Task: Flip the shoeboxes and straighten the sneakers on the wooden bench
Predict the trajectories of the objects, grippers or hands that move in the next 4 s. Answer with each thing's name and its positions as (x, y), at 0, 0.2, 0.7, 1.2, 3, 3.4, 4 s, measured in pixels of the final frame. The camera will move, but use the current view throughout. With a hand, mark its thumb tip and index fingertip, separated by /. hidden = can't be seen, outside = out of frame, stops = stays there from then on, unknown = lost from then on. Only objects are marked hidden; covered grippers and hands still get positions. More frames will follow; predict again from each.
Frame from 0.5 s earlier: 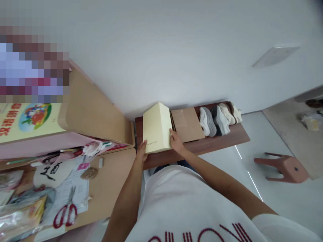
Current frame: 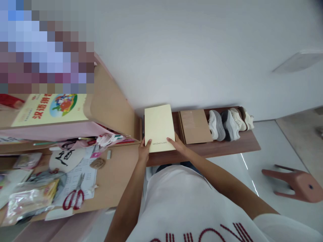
brown cardboard shoebox: (195, 127) (195, 127) (195, 127) (195, 127) (188, 124) (187, 123) (194, 124)
left hand: (151, 139)/(148, 136) (152, 138)/(147, 134) (150, 139)/(146, 136) (149, 138)/(143, 135) (185, 129)/(184, 129) (188, 130)/(183, 128) (183, 133)/(185, 136)
right hand: (167, 138)/(169, 131) (167, 138)/(168, 134) (167, 137)/(167, 135) (166, 137)/(170, 131) (197, 127)/(195, 125) unknown

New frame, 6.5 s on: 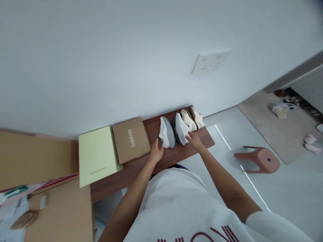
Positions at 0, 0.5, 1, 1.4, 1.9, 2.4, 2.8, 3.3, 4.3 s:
white sneaker with gray sole: (167, 132) (167, 132) (162, 131) (161, 130) (156, 130) stops
white sneaker with gray sole: (181, 129) (181, 128) (177, 127) (176, 125) (170, 125) stops
left hand: (164, 146)/(158, 139) (170, 143)/(167, 141) (166, 142)/(164, 140) (165, 143)/(163, 137) (164, 143)/(163, 138) (162, 141)/(162, 137) (166, 141)/(163, 133) (189, 134)/(185, 130) (191, 125)/(191, 121)
right hand: (185, 136)/(186, 133) (186, 141)/(186, 140) (183, 136)/(184, 137) (179, 136)/(180, 134) (173, 138)/(174, 138) unknown

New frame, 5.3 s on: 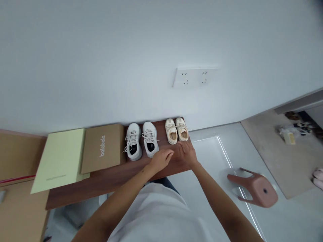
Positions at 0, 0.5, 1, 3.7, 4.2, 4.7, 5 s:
brown cardboard shoebox: (103, 148) (103, 148) (103, 148) (103, 148) (105, 148) (110, 144) (93, 151)
left hand: (171, 155)/(174, 155) (132, 178)/(134, 183) (100, 184)/(96, 198) (61, 190)/(64, 175) (90, 162)/(100, 159) unknown
right hand: (181, 147)/(177, 144) (158, 173)/(157, 175) (130, 177)/(138, 185) (69, 183)/(74, 175) (119, 159)/(125, 151) (120, 158)/(129, 152) (100, 165)/(109, 157)

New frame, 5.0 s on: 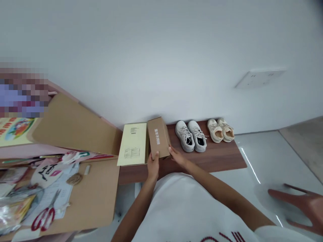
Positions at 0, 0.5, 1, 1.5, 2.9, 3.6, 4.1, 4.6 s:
left hand: (157, 152)/(156, 150) (171, 160)/(165, 150) (172, 164)/(166, 155) (195, 150)/(190, 143) (186, 148)/(181, 144) (222, 138)/(220, 137) (219, 137)/(216, 136) (221, 157)/(221, 154)
right hand: (168, 148)/(167, 146) (179, 143)/(176, 142) unknown

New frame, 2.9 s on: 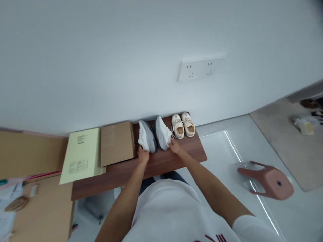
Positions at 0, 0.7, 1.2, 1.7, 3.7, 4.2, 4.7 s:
pale yellow shoebox: (82, 155) (82, 155) (82, 155) (82, 155) (89, 155) (88, 156) (78, 164)
left hand: (146, 151)/(142, 147) (184, 135)/(183, 134) (182, 134)/(180, 133) (178, 157)/(180, 153) (68, 166)/(80, 164) (69, 166)/(83, 163) (58, 178)/(65, 176)
right hand: (166, 143)/(167, 140) (189, 132)/(191, 132) (197, 131)/(196, 133) (192, 149)/(191, 152) unknown

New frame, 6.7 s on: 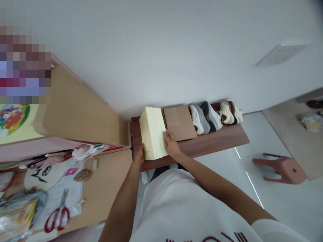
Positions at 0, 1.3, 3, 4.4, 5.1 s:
pale yellow shoebox: (153, 132) (147, 130) stops
right hand: (163, 138)/(161, 132) (156, 140)/(160, 134) (190, 128)/(191, 123) (193, 129)/(191, 123) (200, 126)/(195, 121)

